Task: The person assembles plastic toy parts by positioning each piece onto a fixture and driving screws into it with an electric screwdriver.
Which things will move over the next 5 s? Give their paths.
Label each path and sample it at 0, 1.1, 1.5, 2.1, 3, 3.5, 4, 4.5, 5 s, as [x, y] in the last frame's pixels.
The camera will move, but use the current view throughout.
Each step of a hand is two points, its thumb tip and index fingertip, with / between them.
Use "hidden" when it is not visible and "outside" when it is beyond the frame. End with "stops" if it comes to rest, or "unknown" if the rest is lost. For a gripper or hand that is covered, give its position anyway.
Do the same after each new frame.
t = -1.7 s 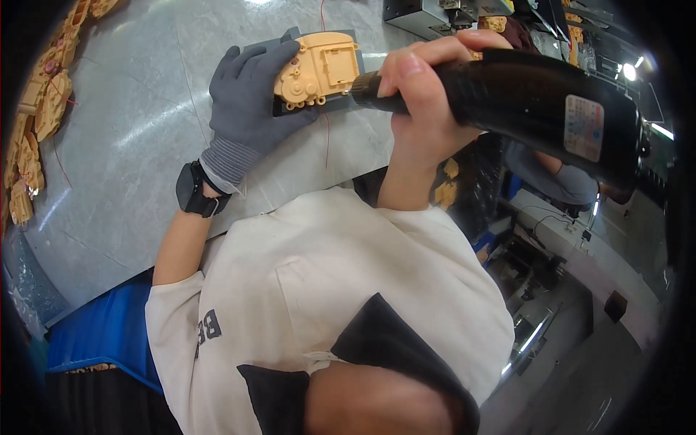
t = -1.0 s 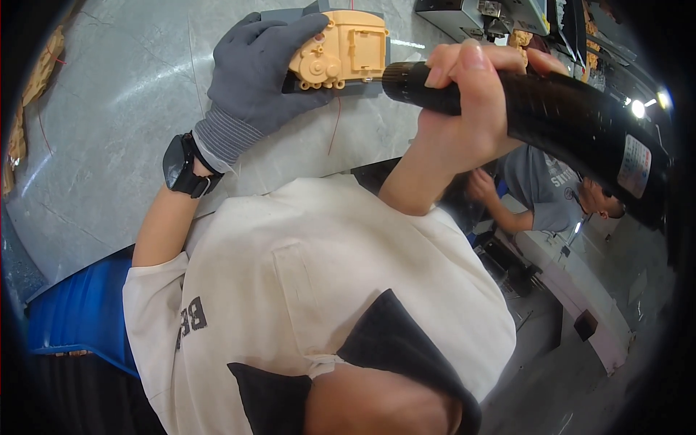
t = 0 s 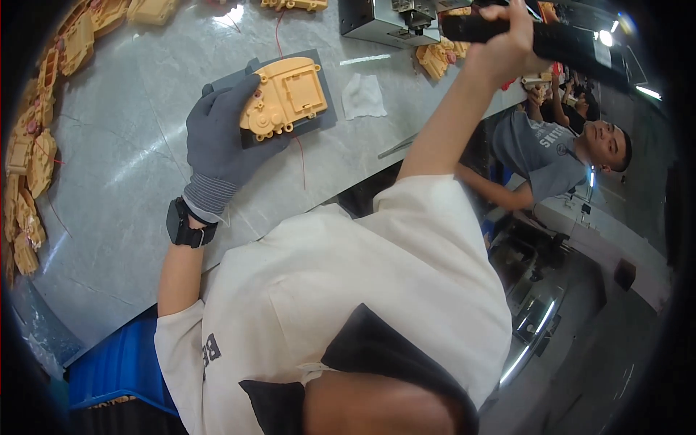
black electric screwdriver: [533, 38] [422, 117] [412, 108] [411, 105] [412, 105] [408, 101] [393, 82] [493, 113] [496, 9]
right hand: [511, 2]/[537, 6] [330, 91]/[411, 21] [318, 84]/[394, 17] [323, 80]/[401, 16] [323, 86]/[391, 17] [306, 84]/[375, 20] [272, 80]/[339, 24] [451, 73]/[495, 49] outside

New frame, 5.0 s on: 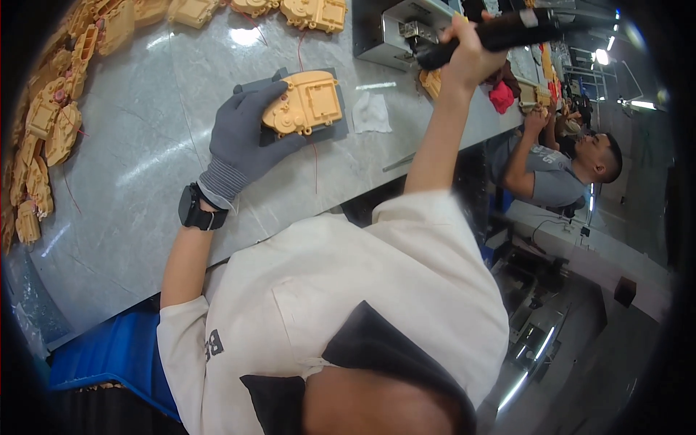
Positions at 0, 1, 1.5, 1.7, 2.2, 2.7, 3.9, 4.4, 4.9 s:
black electric screwdriver: [495, 36] [430, 50] [427, 58] [428, 55] [415, 24] [388, 3] [508, 139] [481, 138] [432, 131]
yellow plastic toy gearbox: [63, 133] [63, 133] [63, 133] [63, 133] [63, 133] [63, 133] [63, 133] [77, 125] [141, 131]
right hand: [460, 19]/[486, 13] [360, 23]/outside [352, 29]/[407, 5] [353, 26]/[405, 3] [322, 15]/outside [305, 14]/outside [559, 191]/[553, 75] [517, 150]/[494, 88] [438, 125]/[430, 99]

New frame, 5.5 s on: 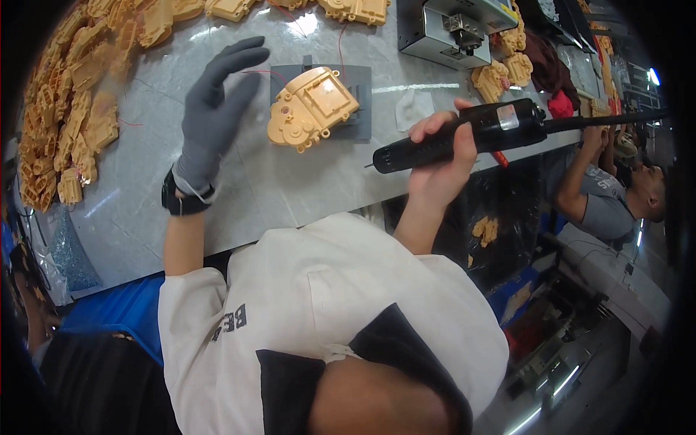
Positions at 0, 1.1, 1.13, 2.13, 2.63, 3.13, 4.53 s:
black electric screwdriver: [462, 135] [575, 97] [579, 78] [492, 101] [490, 89] [487, 94] [475, 88]
yellow plastic toy gearbox: [312, 108] [330, 92] [331, 96] [342, 100] [343, 99] [342, 99] [336, 101]
left hand: [266, 100]/[278, 59] [332, 121]/[344, 63] [328, 119]/[338, 66] [341, 132]/[320, 77] [341, 132]/[322, 77] [342, 134]/[322, 78] [335, 135]/[319, 83]
right hand: [469, 127]/[455, 100] [551, 67]/[562, 53] [562, 43]/[570, 35] [437, 80]/[467, 33] [441, 73]/[467, 32] [429, 75]/[462, 27] [448, 74]/[467, 42]

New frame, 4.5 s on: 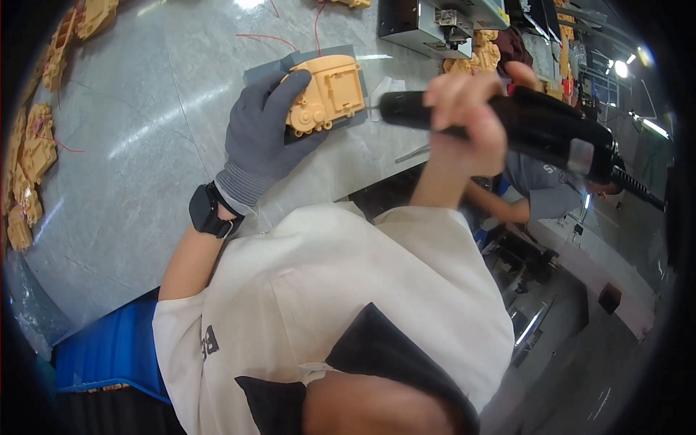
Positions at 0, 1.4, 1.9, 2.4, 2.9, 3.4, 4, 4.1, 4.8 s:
black electric screwdriver: [502, 123] [574, 81] [528, 102] [536, 55] [505, 49] [522, 62] [495, 46] [495, 47] [509, 189]
right hand: [479, 102]/[504, 73] [559, 46]/[575, 53] [507, 67]/[533, 69] [539, 27]/[544, 34] [556, 33]/[564, 41] [558, 42]/[567, 47] [541, 17]/[548, 15] [541, 19]/[550, 16] [433, 158]/[503, 99]

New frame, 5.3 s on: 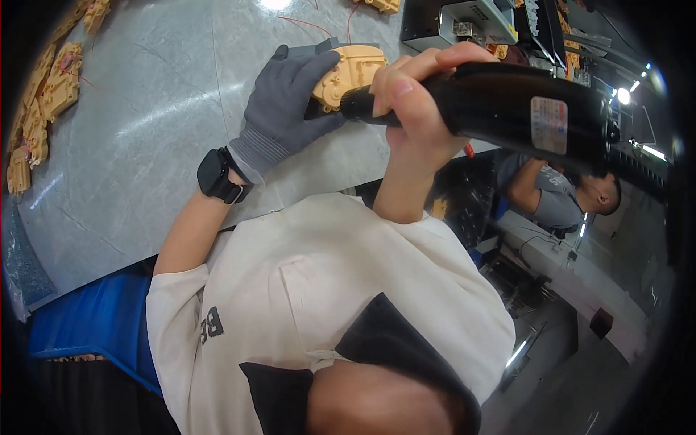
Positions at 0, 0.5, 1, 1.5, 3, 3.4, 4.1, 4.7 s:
black electric screwdriver: [478, 104] [475, 103] [547, 54] [524, 108] [495, 84] [492, 77] [501, 28] [482, 10]
left hand: [337, 113]/[337, 54] [339, 113]/[339, 57] [337, 115]/[334, 58] [336, 115]/[333, 55] [321, 103]/[325, 88] [319, 105]/[327, 87] [340, 112]/[329, 51] [341, 112]/[329, 50]
right hand: [393, 82]/[438, 43] [375, 85]/[420, 46] [531, 32]/[544, 35] [515, 89]/[539, 62] [474, 75]/[504, 23] [455, 72]/[481, 17] outside outside

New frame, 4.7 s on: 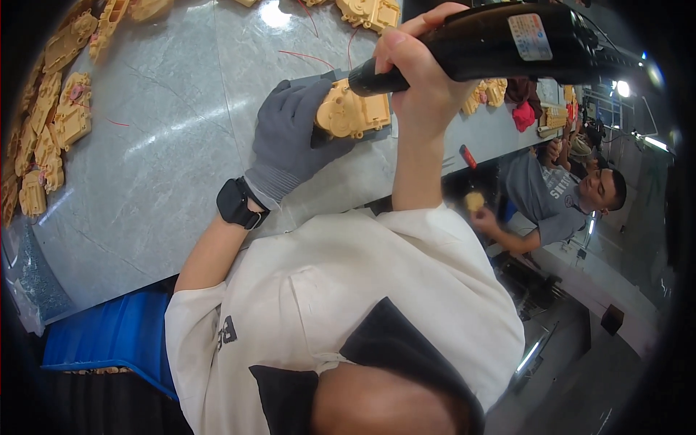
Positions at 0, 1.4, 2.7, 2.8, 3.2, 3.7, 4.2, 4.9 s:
black electric screwdriver: [473, 46] [500, 147] [473, 135] [479, 136] [475, 147] [475, 144] [550, 146] [525, 156]
yellow plastic toy gearbox: [72, 111] [72, 111] [367, 126] [375, 112] [366, 96] [363, 93] [377, 95] [346, 95]
right hand: [386, 36]/[433, 13] [506, 136]/[508, 120] [446, 109]/[470, 100] [454, 108]/[476, 102] [461, 123]/[477, 117] [455, 121]/[474, 112] [540, 113]/[554, 113] [501, 128]/[530, 99]

